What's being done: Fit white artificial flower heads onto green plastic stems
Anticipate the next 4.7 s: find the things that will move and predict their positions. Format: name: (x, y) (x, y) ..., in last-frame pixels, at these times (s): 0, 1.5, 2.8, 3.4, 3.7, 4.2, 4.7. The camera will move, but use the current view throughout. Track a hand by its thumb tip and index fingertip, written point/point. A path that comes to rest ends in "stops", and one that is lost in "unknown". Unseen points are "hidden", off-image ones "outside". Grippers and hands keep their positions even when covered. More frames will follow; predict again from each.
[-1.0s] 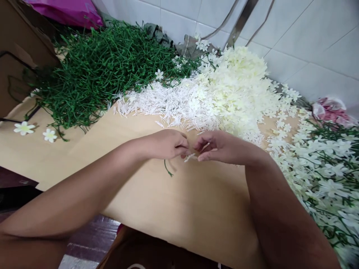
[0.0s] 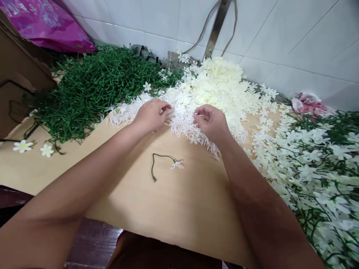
forked green plastic stem: (159, 155) (159, 155) (159, 155) (159, 155) (159, 155) (157, 157) (170, 146)
white artificial flower head: (170, 112) (174, 119) (180, 123) (180, 120) (180, 117) (188, 117) (182, 127)
left hand: (169, 113)/(170, 111) (175, 117)/(173, 116) (179, 123)/(181, 121) (181, 120)/(178, 118) (186, 118)/(178, 118) (160, 156)/(166, 154) (168, 154)/(165, 157)
right hand: (193, 117)/(193, 116) (190, 119)/(191, 117) (181, 125)/(185, 126) (177, 121)/(188, 119) (177, 120)/(185, 114) (181, 116)/(192, 119) (178, 128)/(184, 126)

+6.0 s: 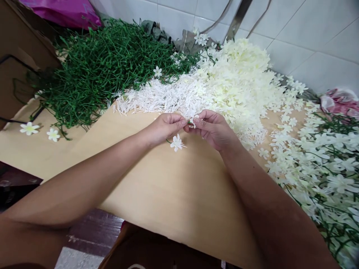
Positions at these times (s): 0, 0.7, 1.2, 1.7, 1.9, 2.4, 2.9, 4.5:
forked green plastic stem: (170, 140) (176, 133) (172, 143) (173, 143) (174, 136) (173, 135) (175, 134) hidden
white artificial flower head: (177, 143) (174, 146) (178, 149) (179, 148) (169, 148) (167, 149) (166, 148) hidden
white artificial flower head: (194, 121) (188, 127) (188, 125) (187, 123) (190, 123) (189, 125) (190, 125) hidden
left hand: (197, 122)/(187, 130) (191, 123)/(184, 130) (187, 122)/(183, 130) (186, 125)/(181, 130) (194, 121)/(182, 133) (197, 123)/(183, 133) (200, 120)/(184, 131) (196, 129)/(192, 140)
right hand: (194, 121)/(200, 122) (185, 130)/(192, 128) (185, 129)/(192, 128) (184, 126)/(191, 126) (192, 121)/(193, 123) (187, 127)/(191, 126) (188, 130)/(192, 127) unknown

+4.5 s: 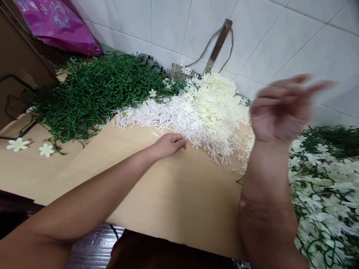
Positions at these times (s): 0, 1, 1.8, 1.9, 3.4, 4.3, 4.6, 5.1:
forked green plastic stem: hidden (177, 116) (208, 97) (195, 107) (168, 150) stops
forked green plastic stem: hidden (166, 118) (147, 107) (148, 109) (157, 130) stops
left hand: (188, 140)/(185, 150) (182, 122)/(180, 124) (151, 96)/(152, 99) (152, 96)/(153, 99) (198, 145)/(198, 143) (185, 128)/(186, 125) (185, 131)/(184, 127) (184, 138)/(184, 137)
right hand: (317, 82)/(274, 97) (180, 130)/(182, 135) (196, 101)/(191, 100) (191, 106)/(186, 102) (211, 116)/(215, 118) (190, 127)/(193, 128) (190, 130)/(192, 132) (192, 130)/(194, 131)

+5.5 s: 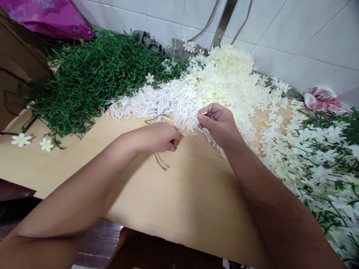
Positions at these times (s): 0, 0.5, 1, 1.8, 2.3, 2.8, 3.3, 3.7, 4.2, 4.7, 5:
forked green plastic stem: (159, 157) (176, 130) (177, 132) (180, 133) (184, 137) (186, 137) (179, 140) (182, 137) (181, 142) (175, 150) (174, 180)
white artificial flower head: (200, 120) (190, 122) (188, 121) (188, 123) (191, 128) (187, 131) (188, 129) (189, 129) (189, 133) (194, 141) (186, 155)
left hand: (170, 146)/(173, 149) (186, 126)/(184, 123) (188, 126)/(185, 125) (186, 121)/(182, 129) (190, 126)/(183, 132) (188, 127)/(186, 133) (188, 124)/(184, 133) (193, 130)/(184, 135) (193, 134)/(184, 138) (192, 145)/(188, 149) (172, 129)/(170, 133)
right hand: (195, 116)/(201, 115) (191, 121)/(193, 121) (185, 124)/(192, 121) (185, 127)/(191, 124) (188, 136)/(196, 130) (183, 136)/(192, 132) (186, 131)/(193, 127) (188, 133)/(194, 128) (186, 137)/(194, 132) (194, 144)/(197, 134) (198, 140)/(195, 139)

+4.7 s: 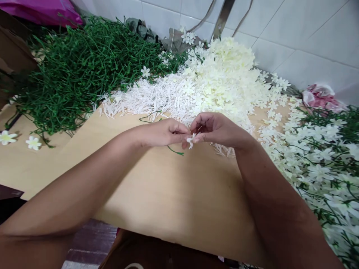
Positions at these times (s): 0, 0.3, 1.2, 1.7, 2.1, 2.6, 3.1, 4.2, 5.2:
forked green plastic stem: (173, 149) (171, 180) (171, 180) (171, 180) (171, 180) (171, 180) (171, 180) (194, 160) (188, 121)
white artificial flower head: (192, 140) (183, 154) (183, 154) (183, 154) (183, 154) (183, 154) (183, 154) hidden (182, 125)
white artificial flower head: hidden hidden hidden (191, 97) (193, 100) (198, 107) (199, 110) (210, 108) (195, 121)
left hand: (190, 144)/(186, 148) (169, 127)/(167, 131) (195, 113)/(193, 111) (187, 97)/(187, 96) (193, 101)/(193, 94) (201, 108)/(201, 108) (202, 114)/(204, 109) (191, 162)/(192, 160) (192, 123)/(187, 125)
right hand: (192, 143)/(195, 133) (197, 138)/(194, 138) (252, 81)/(251, 89) (220, 98)/(228, 100) (204, 107)/(210, 107) (203, 108)/(206, 109) (203, 113)/(204, 116) (206, 110)/(210, 109) (195, 119)/(199, 122)

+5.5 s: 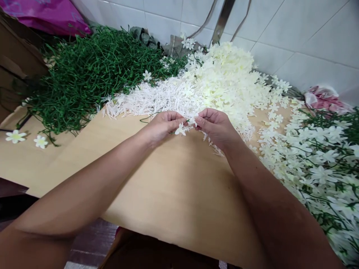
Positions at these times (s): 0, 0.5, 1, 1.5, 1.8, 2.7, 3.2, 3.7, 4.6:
forked green plastic stem: (184, 125) (174, 133) (176, 135) (178, 136) (176, 139) (180, 144) (201, 118) hidden hidden
white artificial flower head: (181, 130) (184, 131) (186, 133) (187, 133) (186, 139) (190, 144) (195, 154) hidden hidden
white artificial flower head: (192, 120) (189, 119) (188, 124) (186, 124) (191, 124) (187, 127) (234, 114) hidden hidden
left hand: (188, 120)/(185, 124) (193, 122)/(183, 125) (193, 126)/(182, 128) (194, 125)/(181, 128) (195, 122)/(184, 131) (190, 123)/(181, 132) (190, 111)/(190, 130) (190, 124)/(192, 134) (195, 118)/(194, 110)
right hand: (194, 119)/(198, 122) (185, 127)/(194, 122) (184, 129)/(191, 129) (182, 129)/(190, 129) (189, 125)/(193, 126) (183, 127)/(191, 128) (229, 120)/(235, 116) (256, 74)/(248, 83) (206, 100)/(209, 101)

